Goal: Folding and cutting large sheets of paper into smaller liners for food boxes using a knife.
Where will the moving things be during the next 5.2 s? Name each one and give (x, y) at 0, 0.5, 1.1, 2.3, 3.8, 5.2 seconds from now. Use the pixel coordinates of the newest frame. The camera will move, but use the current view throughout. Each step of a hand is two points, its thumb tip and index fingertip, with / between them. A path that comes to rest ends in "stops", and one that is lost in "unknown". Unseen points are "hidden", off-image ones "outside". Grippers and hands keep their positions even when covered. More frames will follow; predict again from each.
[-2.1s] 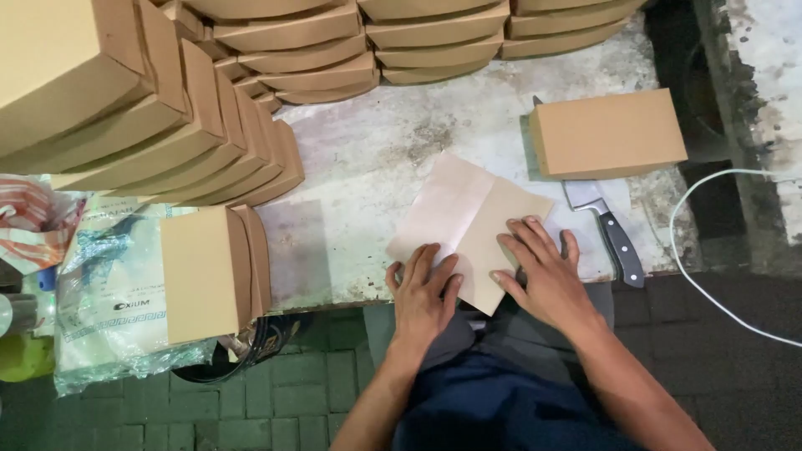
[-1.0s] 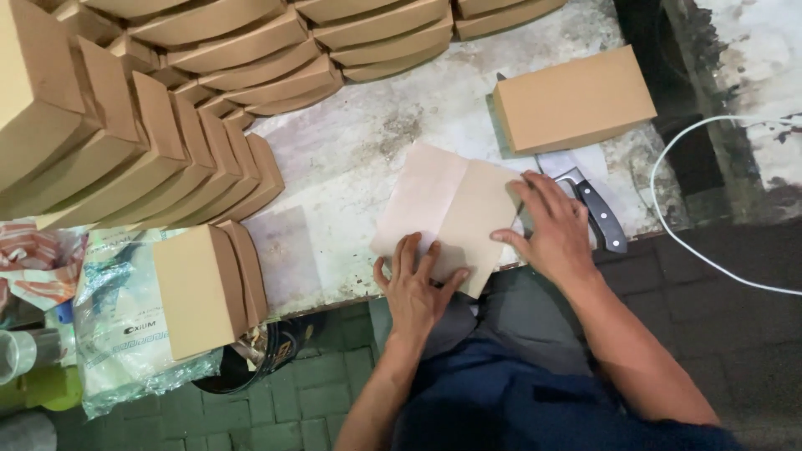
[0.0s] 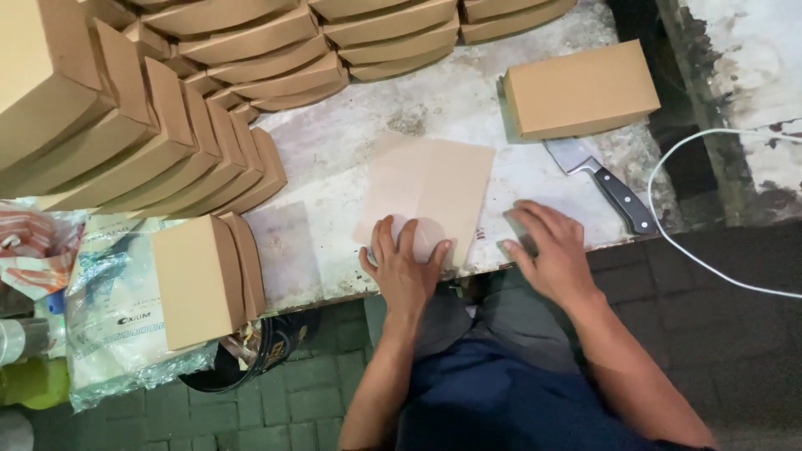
brown paper sheet: (426, 200) (426, 184) (427, 184) (427, 184) (445, 177) (454, 180)
left hand: (449, 244)/(415, 224) (466, 175)/(472, 152) (473, 174)/(483, 154) (421, 232)/(373, 213) (431, 229)/(412, 196) (430, 221)/(441, 203)
right hand: (505, 245)/(510, 213) (485, 222)/(487, 188) (492, 271)/(481, 249) (455, 276)/(452, 235) (455, 275)/(452, 239) (457, 276)/(458, 239)

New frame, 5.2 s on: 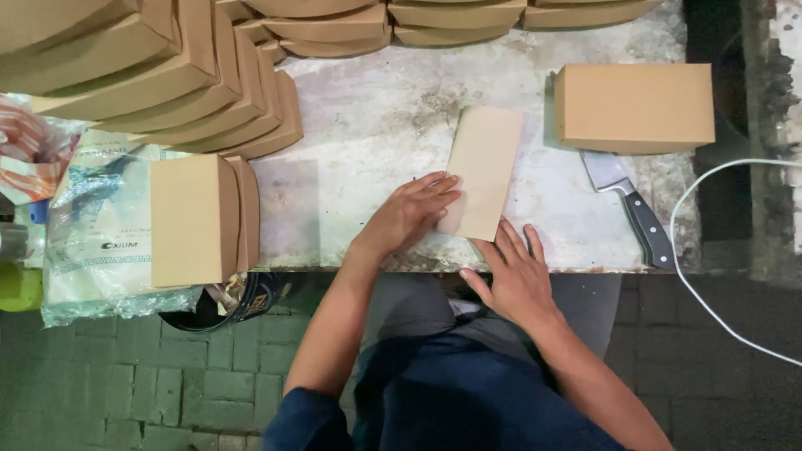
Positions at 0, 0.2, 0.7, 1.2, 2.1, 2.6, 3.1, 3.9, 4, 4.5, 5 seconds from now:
brown paper sheet: (481, 173) (481, 174) (480, 172) (468, 180) (475, 184) (471, 183) (469, 183) (469, 190) (464, 189) (461, 182) (465, 175)
black-handled kitchen knife: (609, 175) (609, 175) (609, 175) (609, 175) (609, 175) (609, 175) (609, 175) (609, 175) (607, 181) (589, 331) (550, 338)
left hand: (446, 210)/(462, 194) (447, 213)/(463, 196) (449, 220)/(462, 195) (467, 239)/(467, 210) (449, 179)/(434, 129) (457, 220)/(447, 180) (459, 286)/(471, 255) (475, 249)/(470, 217) (462, 242)/(456, 220) (464, 236)/(455, 209) (474, 232)/(463, 207)
right hand: (461, 272)/(471, 235) (461, 270)/(475, 233) (464, 270)/(477, 229) (490, 265)/(507, 225) (465, 284)/(464, 248) (465, 282)/(465, 245) (467, 282)/(486, 242) (610, 237)/(646, 201) (624, 231)/(642, 199) (593, 392)/(593, 365) (566, 394)/(563, 364)

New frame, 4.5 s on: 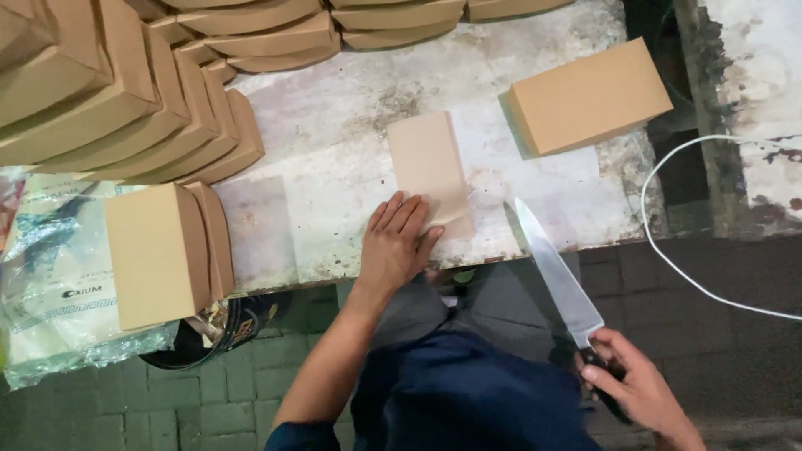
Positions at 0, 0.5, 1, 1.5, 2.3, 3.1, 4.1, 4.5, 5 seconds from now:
brown paper sheet: (429, 178) (431, 171) (431, 172) (439, 181) (449, 192) (457, 183) stops
black-handled kitchen knife: (574, 307) (538, 320) (538, 318) (531, 308) (526, 288) (537, 330) stops
left hand: (439, 231)/(427, 205) (449, 226)/(434, 202) (449, 227)/(433, 203) (455, 239)/(439, 220) (461, 266)/(467, 213) (478, 241)/(476, 206) (479, 235)/(475, 204) (481, 244)/(474, 205) (470, 245)/(471, 208)
right hand: (586, 366)/(583, 340) (562, 372)/(555, 344) (557, 370)/(548, 348) (547, 359)/(536, 340) (530, 338)/(522, 324) (558, 382)/(547, 364) stops

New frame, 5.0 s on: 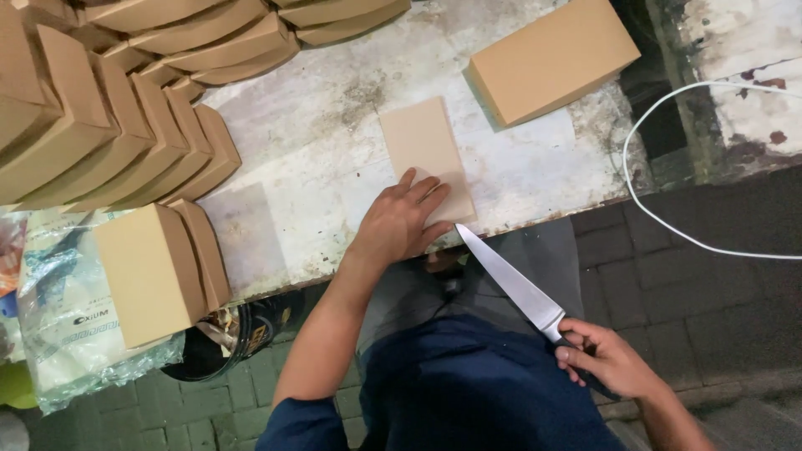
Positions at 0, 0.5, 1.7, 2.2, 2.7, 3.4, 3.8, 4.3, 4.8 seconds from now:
brown paper sheet: (427, 164) (427, 164) (428, 163) (427, 158) (439, 201) (449, 205) (447, 204) (445, 204) (423, 209)
black-handled kitchen knife: (531, 302) (534, 305) (477, 242) (483, 215) (509, 273) (490, 234) (487, 230) (514, 254) (554, 242)
left hand: (449, 226)/(446, 189) (450, 224)/(447, 189) (475, 179)/(446, 138) (476, 185)/(449, 137) (488, 220)/(457, 168) (474, 194)/(444, 146) (474, 196)/(446, 147) (455, 197)/(442, 157) (376, 279)/(402, 268)
right hand: (558, 352)/(546, 337) (562, 355)/(549, 342) (482, 286)/(482, 286) (482, 251)/(487, 265) (513, 308)/(506, 317) (482, 266)/(484, 281) (479, 263)/(479, 279) (518, 295)/(507, 298) (545, 288)/(533, 284)

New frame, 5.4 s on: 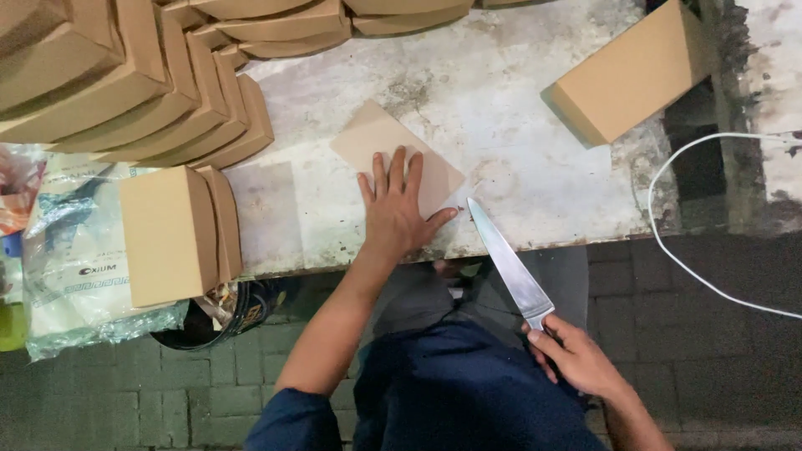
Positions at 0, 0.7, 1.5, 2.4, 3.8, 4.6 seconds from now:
brown paper sheet: (397, 160) (408, 154) (436, 164) (442, 143) (451, 168) (455, 189)
black-handled kitchen knife: (524, 291) (520, 297) (508, 288) (495, 248) (490, 235) (512, 257)
left hand: (455, 210)/(416, 153) (451, 214)/(426, 167) (463, 241)/(452, 184) (488, 188)/(450, 127) (489, 197)/(458, 138) (474, 192)/(460, 144)
right hand: (532, 333)/(522, 333) (530, 338)/(523, 341) (516, 326)/(511, 333) (496, 283)/(487, 289) (477, 266)/(475, 281) (511, 297)/(503, 305)

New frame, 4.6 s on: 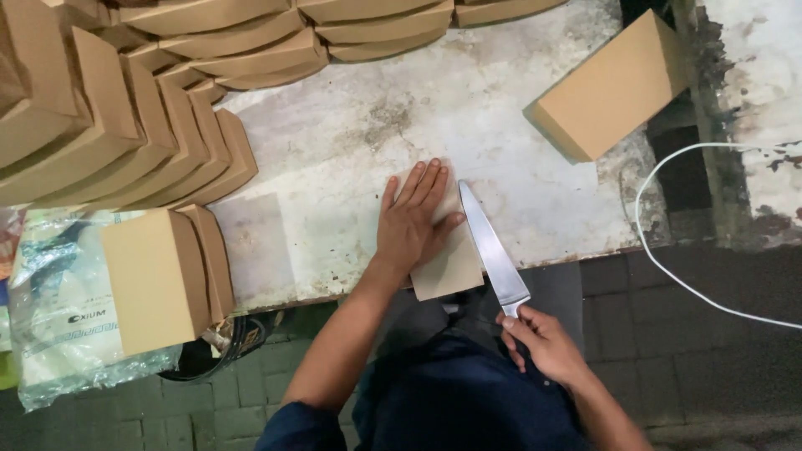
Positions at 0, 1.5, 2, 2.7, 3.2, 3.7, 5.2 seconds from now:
brown paper sheet: (439, 231) (363, 345) stops
brown paper liner: hidden (314, 254) (313, 236) (313, 236) (313, 236) (313, 236) (317, 228)
black-handled kitchen knife: (504, 278) (506, 172) stops
kraft cardboard food box: (609, 85) (609, 85) (604, 91) (453, 202) (458, 219) (468, 228) (451, 176)
left hand: (461, 216)/(444, 169) (279, 238)/(273, 196) (216, 237)/(229, 212) (461, 295)/(418, 224) (430, 299)/(414, 246) (435, 284)/(422, 247) (347, 273)/(288, 240)
right hand: (506, 318)/(498, 326) (534, 219)/(537, 178) (565, 180)/(592, 118) (457, 294)/(444, 262) (483, 271)/(513, 220) (470, 284)/(503, 238) (482, 261)/(499, 247)

